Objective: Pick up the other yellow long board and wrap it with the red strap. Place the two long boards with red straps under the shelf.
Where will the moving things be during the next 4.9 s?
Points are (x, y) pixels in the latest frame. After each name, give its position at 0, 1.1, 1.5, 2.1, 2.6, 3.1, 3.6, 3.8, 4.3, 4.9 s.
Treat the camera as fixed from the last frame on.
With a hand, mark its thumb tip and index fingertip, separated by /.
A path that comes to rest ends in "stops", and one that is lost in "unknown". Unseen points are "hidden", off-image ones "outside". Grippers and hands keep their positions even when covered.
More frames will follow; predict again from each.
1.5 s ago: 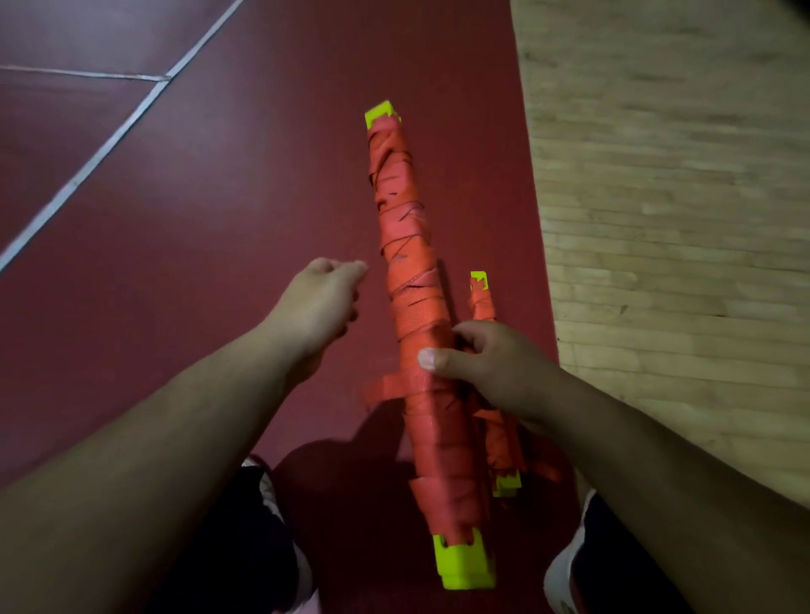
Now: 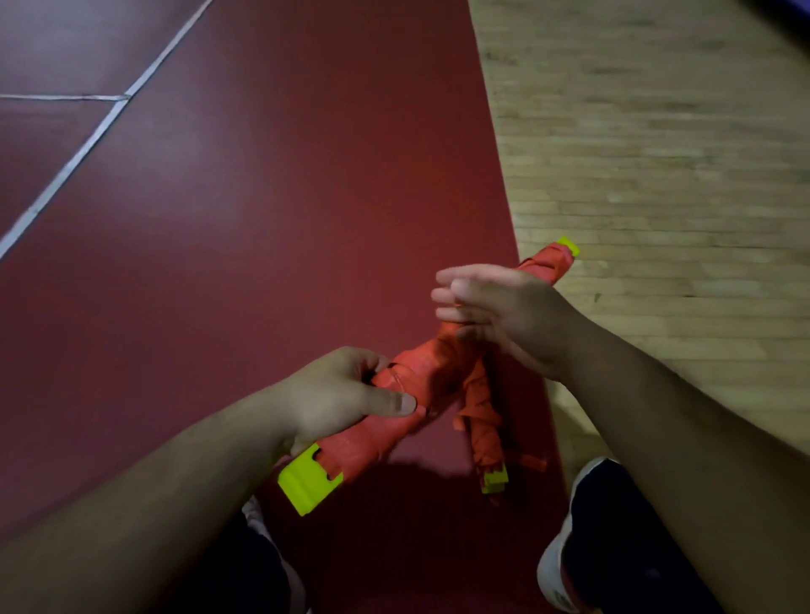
yellow board bundle wrapped in red strap: (445, 358) (403, 326) (409, 356) (412, 355) (417, 358) (421, 367) (403, 270) (396, 237) (415, 272) (402, 254)
yellow board bundle wrapped in red strap: (477, 390) (473, 356) (472, 364) (477, 368) (472, 367) (481, 369) (554, 270) (605, 232) (561, 242) (489, 257)
left hand: (415, 410)/(411, 395) (404, 370)/(404, 367) (413, 407)/(408, 407) (401, 380)/(419, 396) (420, 391)/(423, 403) (430, 403)/(433, 407) (437, 311)/(432, 315) (448, 298)/(436, 297) (446, 350)/(435, 340) (421, 317)/(406, 316)
right hand: (448, 284)/(438, 279) (488, 380)/(489, 387) (462, 416)/(492, 417) (472, 414)/(498, 415) (468, 412)/(484, 414) (477, 409)/(493, 406) (522, 325)/(527, 339) (561, 279)/(548, 317) (519, 313)/(532, 320) (470, 303)/(480, 313)

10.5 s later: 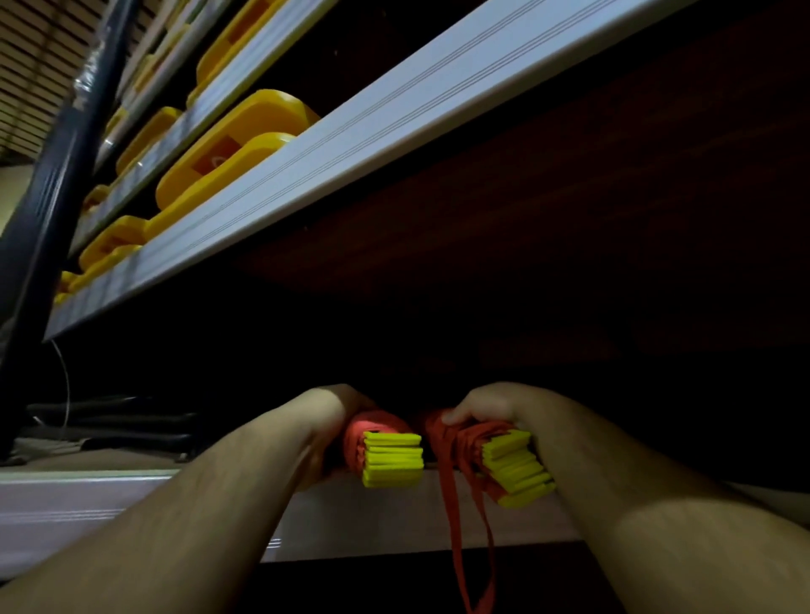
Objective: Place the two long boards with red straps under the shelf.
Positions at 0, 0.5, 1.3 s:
yellow board bundle wrapped in red strap: (368, 432) (400, 433) (413, 448)
yellow board bundle wrapped in red strap: (463, 436) (472, 422) (478, 422)
right hand: (444, 423)/(450, 440) (475, 421)/(479, 428) (477, 367)/(475, 386)

